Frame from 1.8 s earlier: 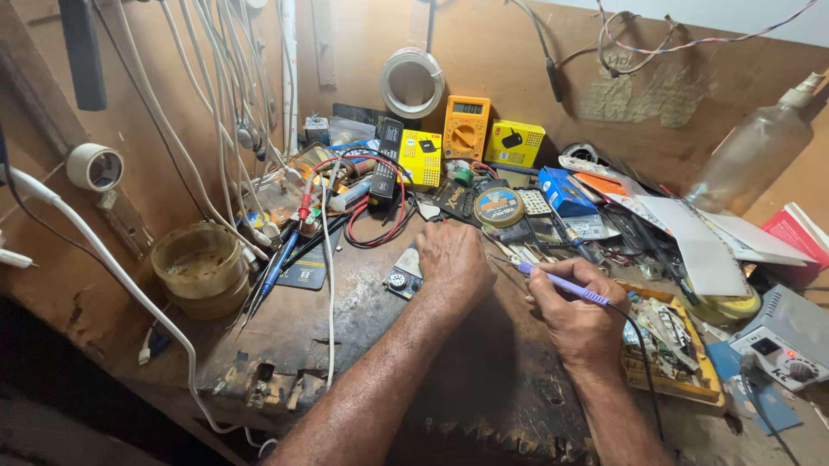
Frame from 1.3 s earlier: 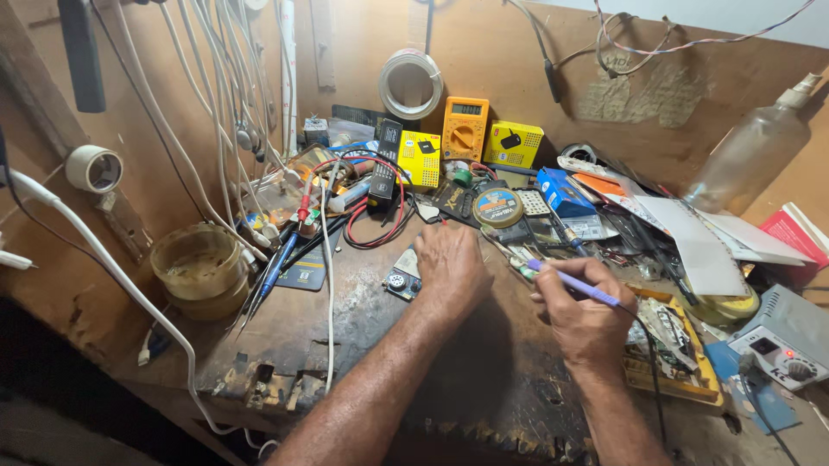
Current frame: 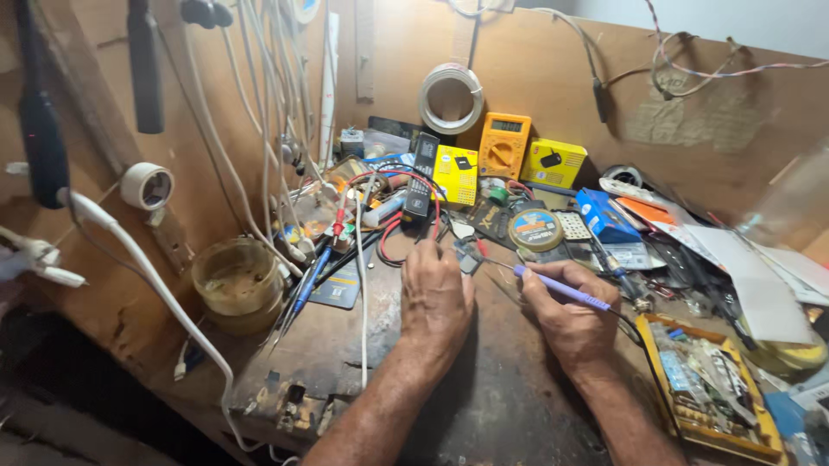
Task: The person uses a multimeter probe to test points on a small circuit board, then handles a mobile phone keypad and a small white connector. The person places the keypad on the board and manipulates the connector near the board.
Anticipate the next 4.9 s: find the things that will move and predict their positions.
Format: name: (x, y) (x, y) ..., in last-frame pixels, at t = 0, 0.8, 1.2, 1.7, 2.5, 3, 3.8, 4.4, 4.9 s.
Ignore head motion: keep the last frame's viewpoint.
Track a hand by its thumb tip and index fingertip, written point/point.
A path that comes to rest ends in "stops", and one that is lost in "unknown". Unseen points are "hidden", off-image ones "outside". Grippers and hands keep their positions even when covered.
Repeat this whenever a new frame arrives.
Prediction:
left hand: (465, 277)/(452, 262) (472, 281)/(458, 274) (471, 281)/(458, 276) (472, 284)/(461, 276) (465, 283)/(462, 278) (458, 284)/(461, 281) stops

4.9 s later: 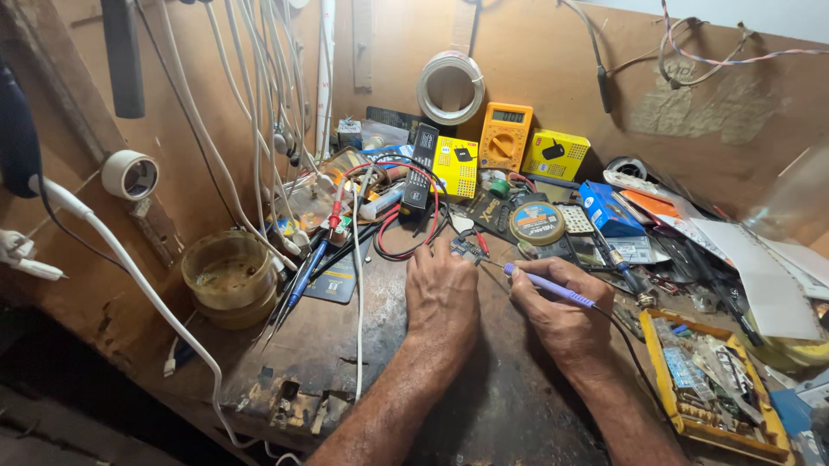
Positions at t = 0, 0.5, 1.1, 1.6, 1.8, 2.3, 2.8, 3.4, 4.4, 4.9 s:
purple soldering iron: (549, 286) (543, 287) (542, 288) (550, 290) (564, 287) (584, 279) (602, 280) (608, 283) (599, 288) (596, 287)
small phone circuit board: (465, 252) (465, 252) (464, 252) (464, 253) (465, 252) (465, 261) (441, 273) stops
left hand: (455, 285)/(456, 271) (457, 288)/(458, 275) (459, 290)/(461, 275) (454, 288)/(455, 272) (457, 289)/(458, 278) (481, 287)/(453, 273) (504, 291)/(509, 279) (494, 315)/(511, 280) (509, 310)/(504, 293) (507, 312)/(500, 291)
right hand: (514, 274)/(514, 267) (511, 277)/(514, 267) (509, 278)/(512, 268) (517, 275)/(520, 268) (529, 271)/(532, 266) (550, 261)/(555, 245) (569, 262)/(574, 258) (571, 266)/(575, 267) (561, 276)/(563, 276) (557, 275)/(559, 278)

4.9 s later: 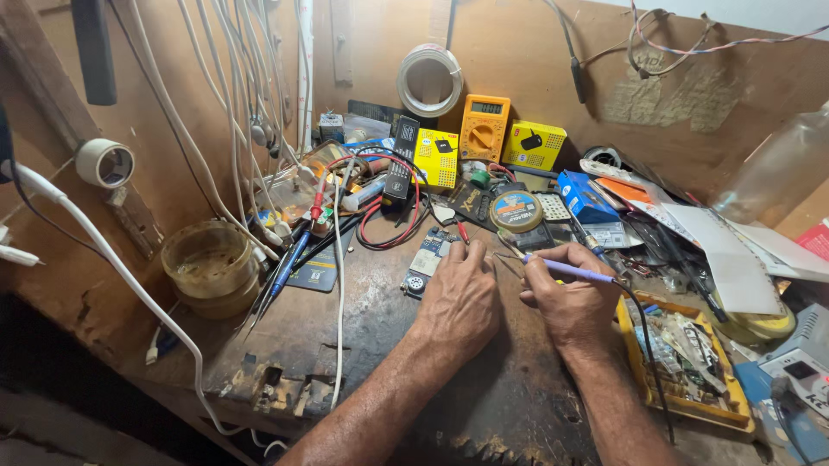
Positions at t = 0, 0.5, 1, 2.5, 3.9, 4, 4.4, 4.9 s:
purple soldering iron: (567, 268) (568, 268) (578, 268) (538, 265) stops
left hand: (485, 296)/(478, 276) (487, 295)/(479, 278) (485, 293)/(477, 276) (456, 234)/(427, 238) (455, 244)/(418, 221) stops
right hand: (531, 258)/(533, 261) (531, 257)/(533, 260) (540, 253)/(541, 254) (500, 258)/(499, 257) stops

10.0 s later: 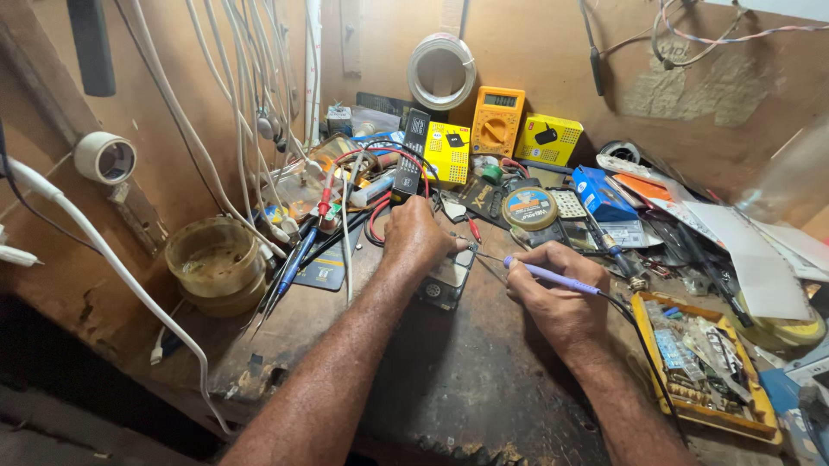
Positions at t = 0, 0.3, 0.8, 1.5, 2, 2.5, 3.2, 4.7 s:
purple soldering iron: (551, 277) (549, 277) (550, 276) (549, 275) (548, 277) (548, 279) (571, 269) (544, 246)
small phone circuit board: (447, 273) (447, 272) (448, 273) (447, 272) (448, 273) (448, 273) (458, 269) (473, 268)
left hand: (467, 245)/(431, 222) (469, 242)/(431, 236) (469, 244)/(428, 221) (468, 244)/(430, 223) (468, 244)/(428, 222) (470, 245)/(429, 221) (461, 244)/(435, 235) (440, 227)/(433, 228)
right hand: (512, 264)/(514, 264) (511, 264)/(515, 266) (511, 264)/(515, 266) (510, 263)/(512, 263) (511, 266)/(517, 267) (511, 266)/(516, 264) (533, 251)/(534, 242) (507, 240)/(505, 239)

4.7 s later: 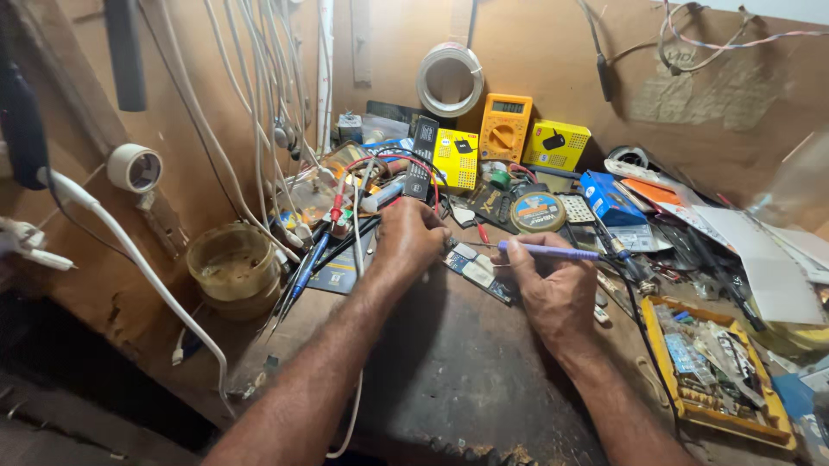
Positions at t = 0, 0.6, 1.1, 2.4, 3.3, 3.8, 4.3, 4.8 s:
purple soldering iron: (547, 250) (529, 253) (523, 253) (516, 261) (514, 261) (512, 261) stops
right hand: (510, 244)/(508, 244) (493, 249)/(491, 251) (486, 249)/(486, 250) (481, 257)/(481, 252) stops

